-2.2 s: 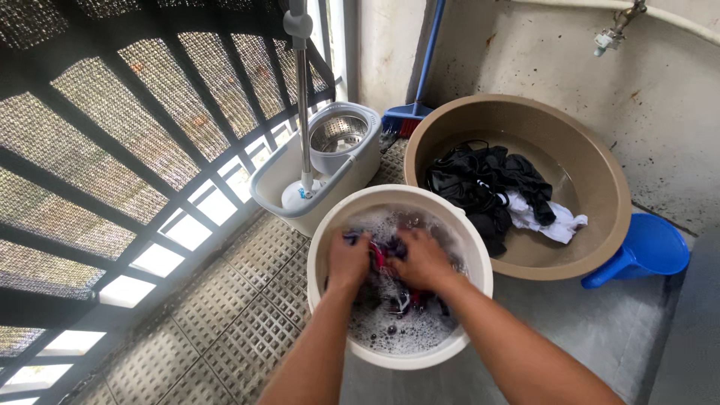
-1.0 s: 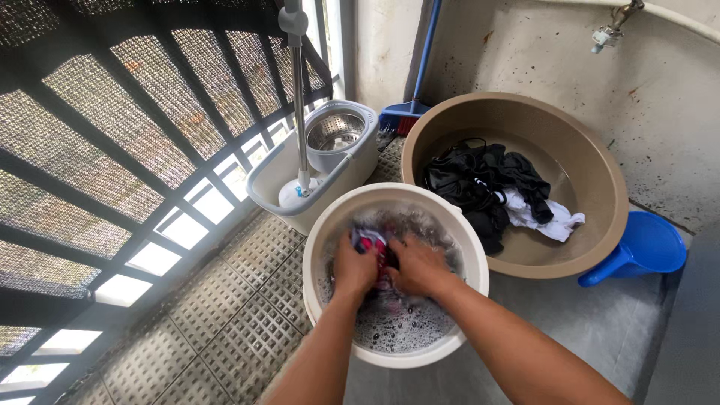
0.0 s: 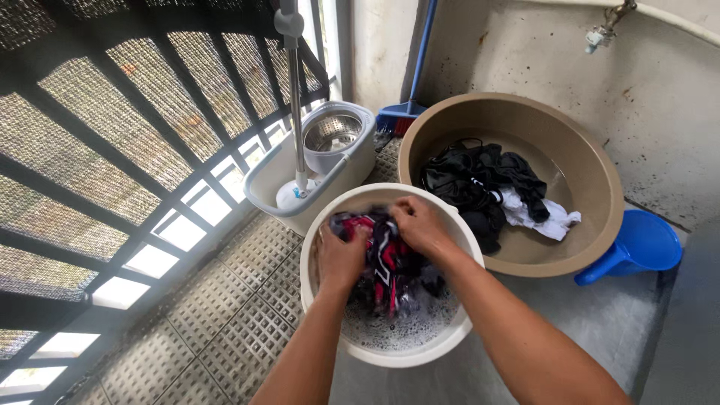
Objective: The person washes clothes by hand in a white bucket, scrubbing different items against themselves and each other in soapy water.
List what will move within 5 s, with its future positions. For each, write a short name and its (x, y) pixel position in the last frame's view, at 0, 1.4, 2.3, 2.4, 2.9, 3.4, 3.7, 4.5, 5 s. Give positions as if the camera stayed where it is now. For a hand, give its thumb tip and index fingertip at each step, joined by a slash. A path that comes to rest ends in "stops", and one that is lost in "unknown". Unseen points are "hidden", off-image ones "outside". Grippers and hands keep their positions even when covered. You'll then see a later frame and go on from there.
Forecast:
dark purple garment with pink and white print: (380, 254) (383, 270) (389, 243) (386, 280) (370, 262) (377, 262) (388, 288) (382, 261) (389, 262)
left hand: (365, 226)/(322, 217) (352, 238)/(356, 236) (359, 233)/(375, 242) (371, 236)/(387, 246) (357, 242)/(341, 235) (350, 233)/(363, 230) (366, 237)/(393, 242) (373, 260)/(365, 249) (365, 224)/(348, 217)
right hand: (390, 212)/(398, 206) (392, 217)/(404, 223) (357, 241)/(364, 247) (371, 226)/(379, 241) (383, 257)/(387, 237) (377, 235)/(377, 234) (361, 229)/(376, 238) (394, 286)/(400, 249) (405, 250)/(394, 238)

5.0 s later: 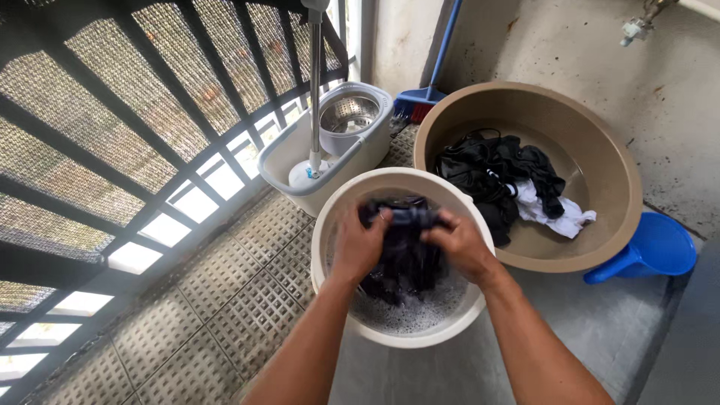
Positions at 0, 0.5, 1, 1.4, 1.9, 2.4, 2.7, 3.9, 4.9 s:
dark purple garment with pink and white print: (405, 250) (400, 257) (392, 243) (397, 258) (394, 281) (391, 249) (397, 240) (410, 241) (421, 222)
left hand: (384, 210)/(366, 202) (387, 233)/(399, 240) (378, 252)/(368, 246) (361, 208)/(379, 218) (387, 214)/(403, 225) (373, 176)/(379, 182) (350, 185)/(377, 189) (369, 213)/(396, 220) (376, 244)/(375, 226)
right hand: (423, 238)/(412, 226) (397, 211)/(409, 227) (393, 255)/(395, 241) (408, 215)/(405, 209) (383, 212)/(389, 232) (416, 252)/(409, 228) (420, 210)/(422, 198) (369, 241)/(383, 232) (458, 186)/(444, 178)

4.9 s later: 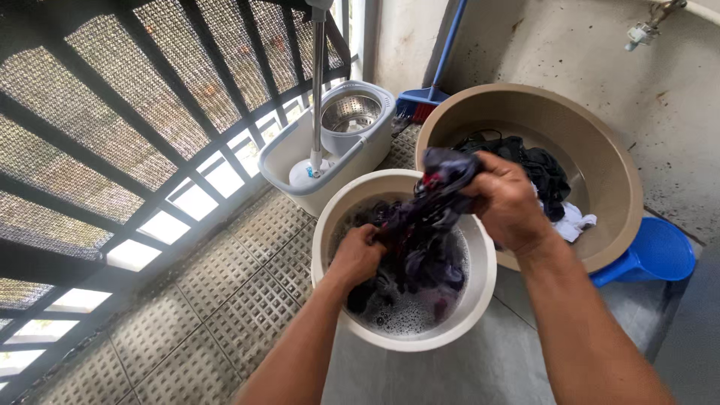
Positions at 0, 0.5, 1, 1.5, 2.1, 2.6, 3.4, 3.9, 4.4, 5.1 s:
dark purple garment with pink and white print: (425, 223) (393, 240) (428, 230) (400, 256) (395, 251) (418, 241) (402, 271) (407, 267) (400, 274) (424, 241)
left hand: (379, 244)/(378, 226) (393, 205)/(398, 198) (393, 233)/(384, 223) (381, 247)/(372, 237) (354, 227)/(356, 208) (371, 226)/(393, 235) (380, 241)/(384, 243) (392, 218)/(411, 228) (391, 236)/(394, 243) (364, 220)/(391, 220)
right hand: (464, 187)/(450, 179) (402, 248)/(403, 220) (462, 190)/(457, 183) (396, 243)/(395, 220) (415, 258)/(415, 229) (376, 243)/(383, 236) (402, 235)/(398, 227) (389, 208)/(399, 218) (400, 219)/(408, 223) (372, 228)/(377, 233)

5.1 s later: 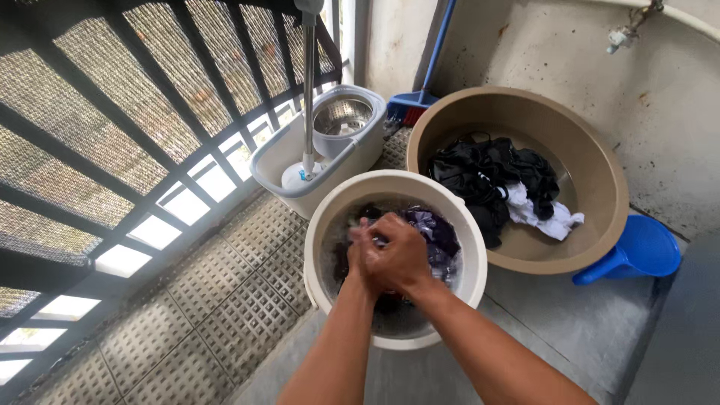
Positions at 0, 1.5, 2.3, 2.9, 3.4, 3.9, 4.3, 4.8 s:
dark purple garment with pink and white print: (419, 242) (396, 270) (387, 253) (395, 281) (398, 278) (409, 246) (396, 260) (396, 262)
left hand: (359, 223)/(386, 222) (360, 223)/(382, 225) (355, 228)/(354, 219) (380, 241)/(406, 256) (390, 219)/(406, 233) (373, 242)/(377, 245) (395, 263)/(363, 252) (373, 248)/(361, 244)
right hand: (367, 230)/(372, 234) (390, 214)/(388, 223) (406, 278)/(406, 263) (381, 223)/(392, 239) (395, 244)/(397, 235) (416, 193)/(413, 194) (395, 234)/(404, 221) (409, 219)/(412, 226)

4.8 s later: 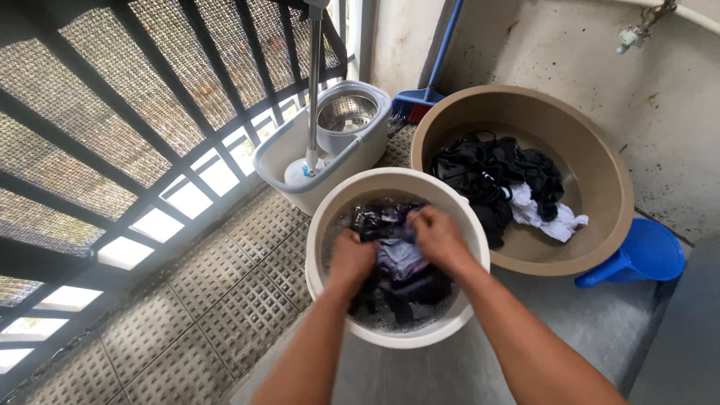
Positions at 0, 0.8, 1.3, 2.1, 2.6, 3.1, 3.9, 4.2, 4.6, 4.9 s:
dark purple garment with pink and white print: (397, 259) (395, 260) (397, 263) (422, 188) (481, 175) (445, 186) (384, 236) (392, 245) (389, 243) (383, 240)
left hand: (374, 244)/(363, 240) (378, 234)/(372, 239) (383, 243)/(377, 247) (435, 266)/(397, 194) (427, 187)/(398, 143) (445, 176)/(452, 132) (346, 203)/(384, 201) (352, 212)/(382, 211) (352, 212)/(373, 209) (358, 211)/(366, 207)
right hand: (411, 215)/(414, 223) (394, 229)/(399, 232) (401, 237)/(405, 231) (440, 133)/(431, 113) (564, 135)/(561, 129) (387, 247)/(394, 218) (383, 255)/(380, 212) (401, 275)/(396, 220) (401, 276)/(395, 218) (399, 230)/(400, 212)

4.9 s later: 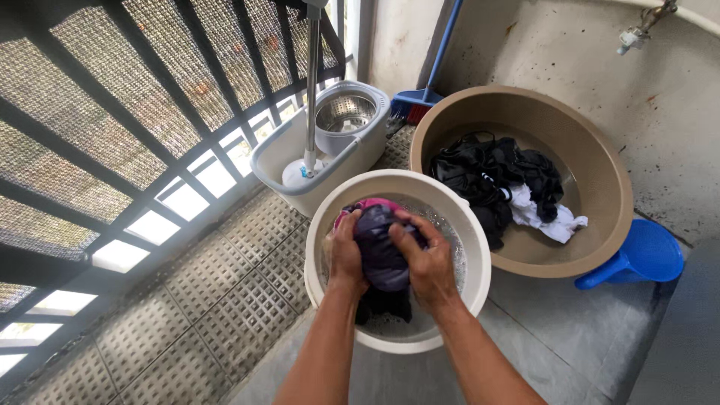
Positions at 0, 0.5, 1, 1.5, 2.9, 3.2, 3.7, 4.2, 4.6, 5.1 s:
dark purple garment with pink and white print: (380, 243) (398, 247) (408, 248) (394, 252) (404, 245) (412, 246) (408, 237) (536, 178) (513, 224) (513, 224)
small black garment: (384, 306) (384, 306) (384, 306) (384, 306) (384, 306) (384, 306) (384, 306) (384, 306) (366, 302) (369, 255)
left hand: (355, 213)/(364, 210) (382, 217)/(390, 220) (397, 227)/(400, 213) (372, 215)/(373, 225) (397, 222)/(394, 223) (409, 230)/(395, 235) (390, 201)/(394, 210) (393, 241)/(376, 230) (381, 298)/(363, 273) (365, 216)/(370, 206)
right hand: (396, 234)/(397, 215) (415, 212)/(397, 218) (421, 213)/(400, 217) (403, 209)/(391, 216) (409, 213)/(393, 222) (403, 217)/(390, 226) (418, 200)/(401, 206) (577, 156)/(549, 155) (477, 181)/(473, 180) (391, 273)/(390, 260)

